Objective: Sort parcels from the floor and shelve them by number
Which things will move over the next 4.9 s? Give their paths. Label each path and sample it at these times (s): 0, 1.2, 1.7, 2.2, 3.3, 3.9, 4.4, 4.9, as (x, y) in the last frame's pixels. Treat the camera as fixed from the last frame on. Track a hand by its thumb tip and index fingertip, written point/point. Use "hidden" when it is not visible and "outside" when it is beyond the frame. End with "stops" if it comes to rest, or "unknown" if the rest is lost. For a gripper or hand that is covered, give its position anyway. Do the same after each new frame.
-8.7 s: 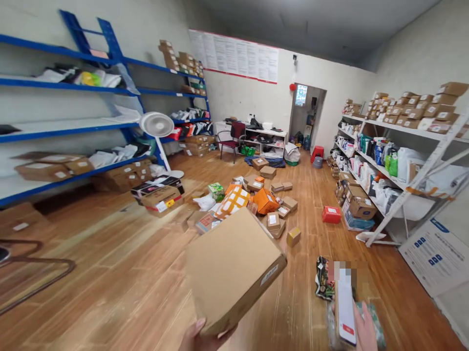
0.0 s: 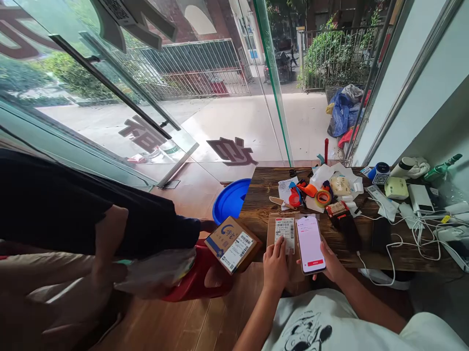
smartphone: (310, 244) (311, 243) (311, 249) (310, 253) (313, 254) (315, 252) (322, 243) hidden
left hand: (286, 251)/(286, 240) (286, 249)/(282, 237) (289, 244)/(296, 241) (293, 233)/(299, 240) (300, 235)/(303, 240) (305, 230)/(308, 238) (241, 262)/(242, 255) (216, 275)/(228, 255)
right hand: (319, 242)/(308, 230) (312, 262)/(312, 231) (326, 246)/(306, 237) (324, 251)/(307, 239) (327, 252)/(310, 240) (327, 249)/(311, 239) (324, 242)/(322, 242) unknown

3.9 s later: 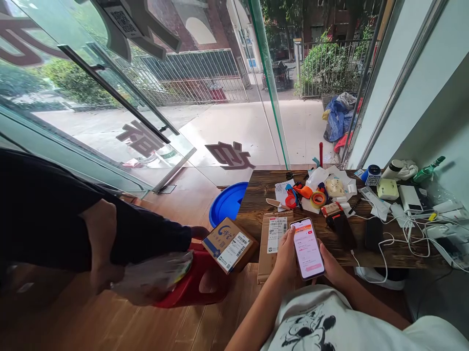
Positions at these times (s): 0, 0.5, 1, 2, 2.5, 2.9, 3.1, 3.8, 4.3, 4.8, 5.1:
plain brown cardboard box with white label: (272, 247) (272, 247) (272, 247) (260, 251) (260, 252) (261, 251) (261, 252) (263, 249) (269, 249) stops
smartphone: (308, 248) (317, 242) hidden hidden hidden hidden hidden (308, 247) stops
cardboard box with blue logo: (229, 245) (229, 245) (224, 247) (224, 248) (223, 249) (222, 249) (221, 248) (212, 246) (222, 244) stops
left hand: (297, 224)/(301, 233) (237, 256)/(238, 251) (213, 274)/(225, 255) (220, 270)/(232, 252) (220, 269)/(231, 251) (222, 272)/(233, 254) (220, 274)/(233, 254) (258, 255)/(266, 241) (227, 263)/(229, 251) (233, 265)/(230, 249) (233, 264)/(232, 251)
right hand: (319, 243)/(304, 235) (318, 239)/(316, 240) unknown

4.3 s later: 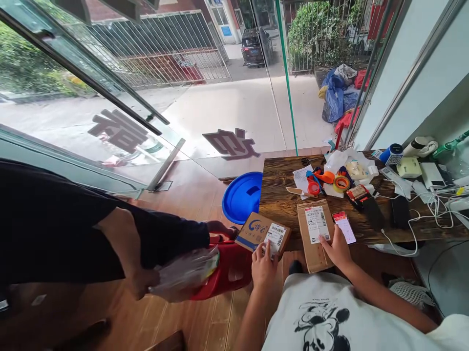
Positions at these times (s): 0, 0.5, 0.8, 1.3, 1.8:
left hand: (271, 252)/(268, 241) (277, 252)/(269, 239) (277, 252)/(271, 240) (307, 242)/(310, 227) (313, 238)/(312, 224)

